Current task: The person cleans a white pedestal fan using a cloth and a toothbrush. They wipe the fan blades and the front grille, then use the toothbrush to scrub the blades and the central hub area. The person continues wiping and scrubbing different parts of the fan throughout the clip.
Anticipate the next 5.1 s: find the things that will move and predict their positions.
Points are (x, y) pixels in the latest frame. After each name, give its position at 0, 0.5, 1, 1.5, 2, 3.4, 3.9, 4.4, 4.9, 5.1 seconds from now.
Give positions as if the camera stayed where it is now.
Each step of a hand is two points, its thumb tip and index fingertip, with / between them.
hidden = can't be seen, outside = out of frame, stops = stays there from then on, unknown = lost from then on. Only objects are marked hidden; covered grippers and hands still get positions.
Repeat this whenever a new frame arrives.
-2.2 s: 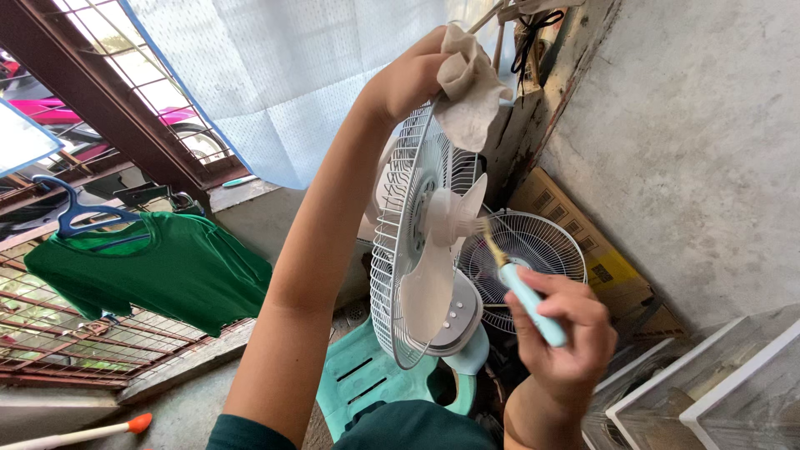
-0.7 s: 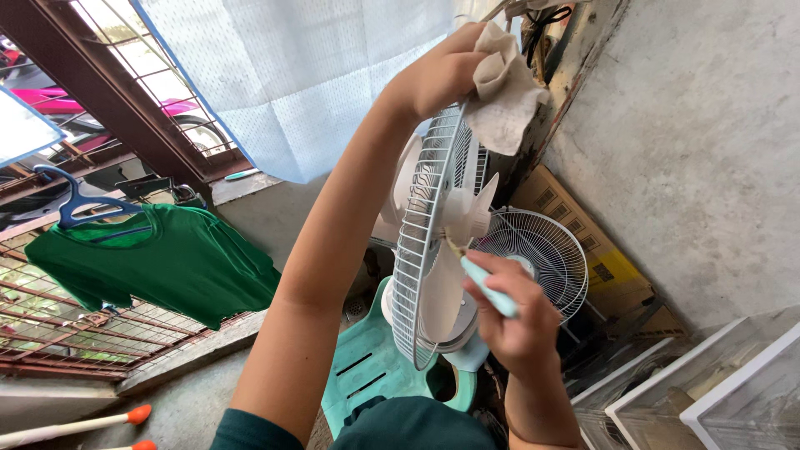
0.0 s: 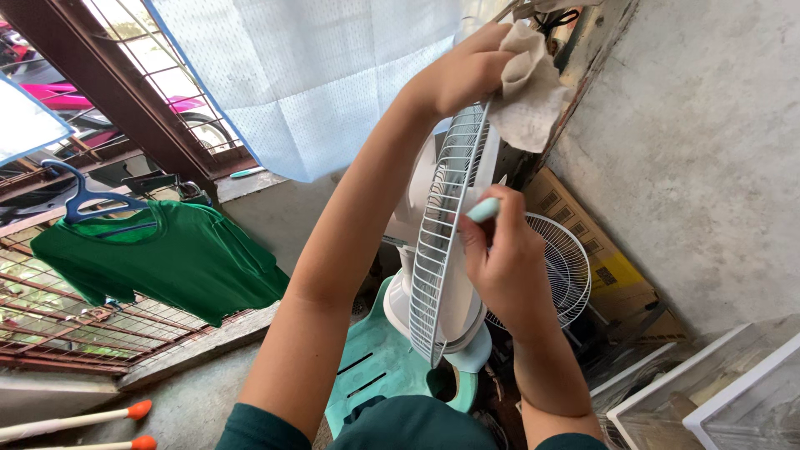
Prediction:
white pedestal fan: (440, 231) (439, 233) (445, 230) (461, 238) (469, 241) (460, 238) (461, 237) (477, 249) (481, 252) (486, 249)
off-white cleaning cloth: (528, 90) (533, 88) (539, 80) (581, 93) (581, 105) (562, 89) (572, 88) (611, 117) (610, 112) (627, 103)
light blue and yellow toothbrush: (476, 214) (463, 222) (458, 255) (545, 284) (499, 280) (504, 289) (492, 258) (548, 301) (510, 242) (513, 240)
left hand: (517, 62)/(533, 58) (517, 66)/(531, 72) (534, 55)/(549, 54) (556, 70)/(578, 64) (557, 87)/(547, 98) (539, 72)/(541, 87) (549, 83)/(542, 81) (580, 97)/(595, 88) (579, 102)/(579, 97) (591, 90)/(591, 87)
right hand: (459, 220)/(483, 201) (452, 229)/(459, 211) (449, 253)/(452, 243) (532, 308)/(560, 295) (490, 281)/(500, 270) (494, 286)/(499, 284) (495, 275)/(498, 271) (538, 315)/(578, 317) (509, 264)/(509, 230) (513, 245)/(505, 218)

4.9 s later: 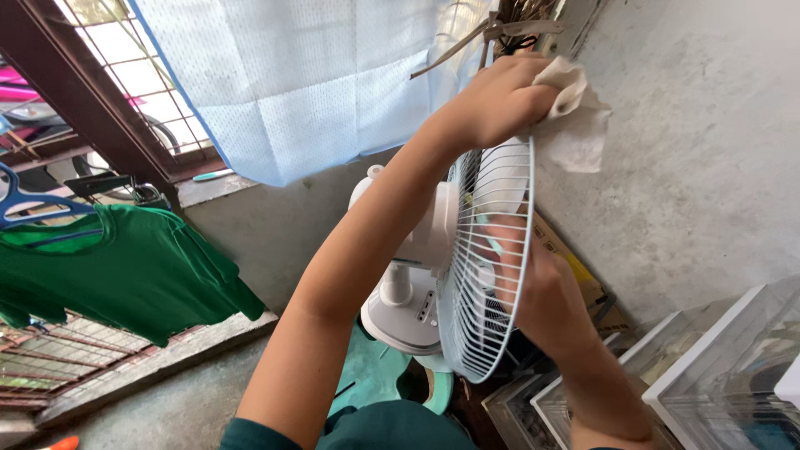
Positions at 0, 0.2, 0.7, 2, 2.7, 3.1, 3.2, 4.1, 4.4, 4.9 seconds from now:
off-white cleaning cloth: (572, 115) (588, 108) (586, 111) (560, 112) (568, 120) (572, 119) (575, 122) (567, 119) (578, 126) (576, 133)
light blue and yellow toothbrush: (490, 235) (492, 234) (498, 231) (499, 225) (493, 231) (495, 220) (496, 222) (521, 238) (490, 229) (504, 226)
left hand: (547, 106)/(545, 101) (558, 95)/(555, 92) (557, 100)/(548, 103) (531, 112)/(524, 106) (544, 118)/(541, 109) (548, 120)/(539, 111) (545, 116)/(532, 116) (543, 106)/(537, 112) (551, 112)/(540, 115) (553, 117)/(544, 128)
right hand: (490, 257)/(490, 224) (493, 238)/(485, 212) (502, 252)/(492, 232) (489, 258)/(511, 219) (486, 247)/(492, 219) (480, 260)/(491, 209) (482, 261)/(498, 207) (519, 248)/(541, 232) (478, 252)/(490, 224) (481, 243)/(506, 212)

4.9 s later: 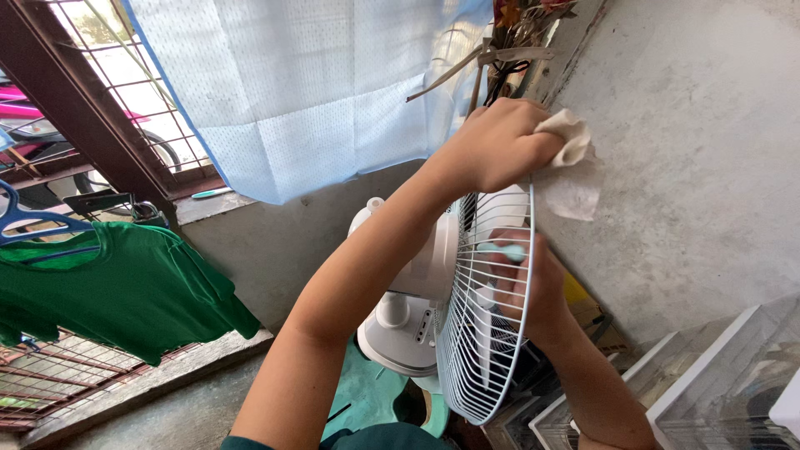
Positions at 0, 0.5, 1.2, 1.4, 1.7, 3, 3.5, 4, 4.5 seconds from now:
white pedestal fan: (454, 273) (453, 275) (448, 264) (445, 262) (443, 265) (415, 257) (412, 262) stops
off-white cleaning cloth: (569, 164) (567, 169) (558, 150) (553, 143) (545, 147) (492, 128) (494, 148) (500, 158) (474, 144)
light blue and yellow toothbrush: (500, 251) (499, 244) (476, 256) (477, 251) (480, 241) (510, 222) (566, 214) (532, 197) (499, 180)
left hand: (546, 149)/(538, 158) (545, 156)/(536, 155) (534, 134)/(527, 138) (528, 128)/(527, 133) (521, 133)/(527, 128) (473, 117)/(486, 115) (508, 135)/(529, 133) (523, 149)/(526, 155) (499, 135)/(500, 151)
right hand: (478, 268)/(502, 238) (499, 239)/(510, 230) (469, 271)/(473, 253) (463, 272)/(463, 251) (471, 254)/(488, 231) (514, 230)/(519, 209) (564, 222)/(582, 208) (535, 205)/(538, 191) (501, 187)/(504, 167)

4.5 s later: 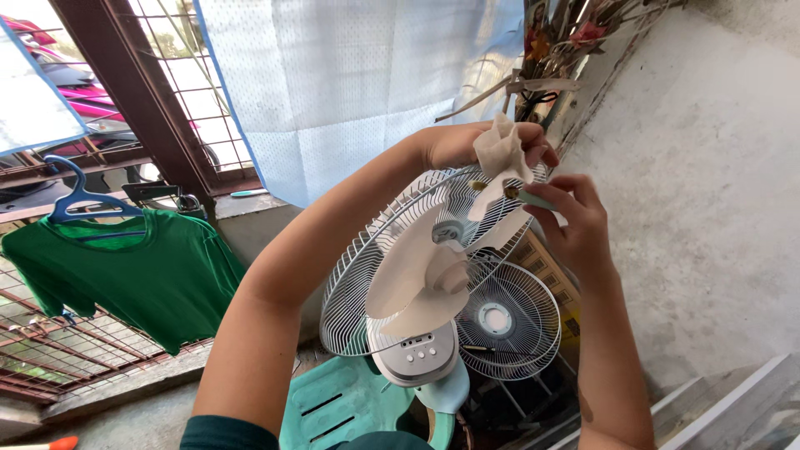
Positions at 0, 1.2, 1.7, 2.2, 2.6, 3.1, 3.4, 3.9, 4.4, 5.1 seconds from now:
white pedestal fan: (434, 265) (429, 247) (435, 245) (438, 249) (442, 251) (438, 251) (437, 251) (443, 250) (442, 251) (462, 256)
off-white cleaning cloth: (501, 159) (498, 98) (523, 106) (547, 119) (555, 127) (550, 129) (554, 132) (564, 132) (563, 129) (591, 142)
light blue and yellow toothbrush: (522, 196) (523, 216) (533, 217) (504, 217) (499, 222) (499, 227) (526, 234) (516, 227) (510, 225) (600, 208)
left hand: (525, 152)/(525, 168) (444, 190)/(447, 131) (446, 172)/(474, 129) (456, 176)/(490, 139) (464, 168)/(499, 143) (463, 170)/(495, 141) (473, 163)/(499, 141) (481, 165)/(506, 142) (485, 164)/(510, 139) (517, 163)/(533, 147)
right hand: (524, 203)/(528, 184) (519, 218)/(530, 210) (536, 231)/(535, 206) (528, 220)/(518, 206) (524, 226)/(504, 216) (519, 234)/(506, 224) (551, 237)/(536, 231) (543, 236)/(526, 223) (526, 229)/(510, 218) (610, 166)/(599, 147)

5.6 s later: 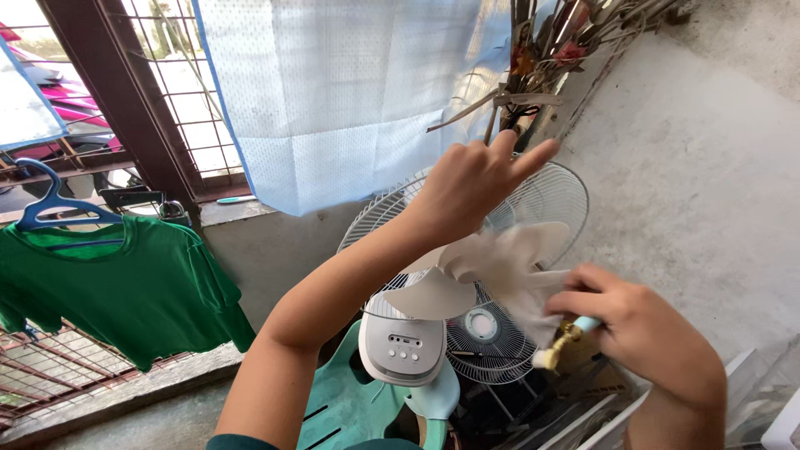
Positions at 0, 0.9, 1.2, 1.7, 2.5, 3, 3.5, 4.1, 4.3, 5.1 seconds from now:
off-white cleaning cloth: (512, 275) (435, 292) (436, 290) (431, 288) (440, 290) stops
light blue and yellow toothbrush: (572, 334) (460, 278) (454, 276) (450, 282) (454, 280) (463, 284) (465, 288) (461, 287) (454, 283) (461, 290)
left hand: (479, 177)/(549, 138) (494, 199)/(535, 156) (492, 196)/(529, 159) (488, 198)/(528, 157) (486, 194)/(520, 154) (480, 201)/(523, 154) (485, 197)/(533, 152) (487, 190)/(527, 155) (493, 188)/(531, 160) (493, 191)/(533, 158)
right hand: (591, 329)/(553, 307) (475, 273)/(487, 237) (475, 273)/(482, 236) (465, 278)/(479, 245) (465, 266)/(472, 242) (473, 274)/(474, 231) (479, 276)/(476, 241) (474, 274)/(474, 253) (478, 280)/(476, 251) (470, 280)/(473, 256)

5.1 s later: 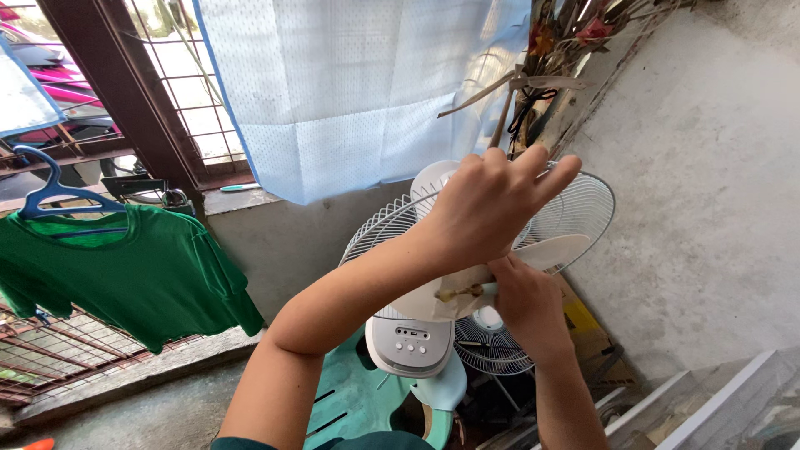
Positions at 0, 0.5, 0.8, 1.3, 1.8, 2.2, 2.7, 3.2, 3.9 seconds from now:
white pedestal fan: (452, 255) (453, 256) (454, 256) (452, 261) (457, 261) (457, 263) (453, 264) (446, 266) (456, 271)
off-white cleaning cloth: (460, 292) (451, 293) (466, 290) (584, 247) (566, 199) (537, 213) (516, 218) (504, 234) (522, 240)
light blue and yellow toothbrush: (476, 290) (461, 291) (485, 300) (656, 306) (633, 271) (613, 304) (638, 337) (624, 368) (553, 297)
left hand: (516, 188)/(564, 153) (509, 201)/(565, 157) (506, 202)/(559, 156) (551, 255)/(582, 169) (535, 191)/(514, 188) (496, 192)/(514, 180) (480, 202)/(486, 200) (471, 217)/(473, 215) (486, 226)/(474, 222)
right hand: (486, 279)/(490, 255) (490, 277)/(486, 250) (480, 276)/(488, 276) (615, 246)/(621, 239) (598, 217)/(613, 202) (573, 263)/(569, 250) (577, 299)/(570, 277) (566, 322)/(562, 314) (549, 313)/(562, 293)

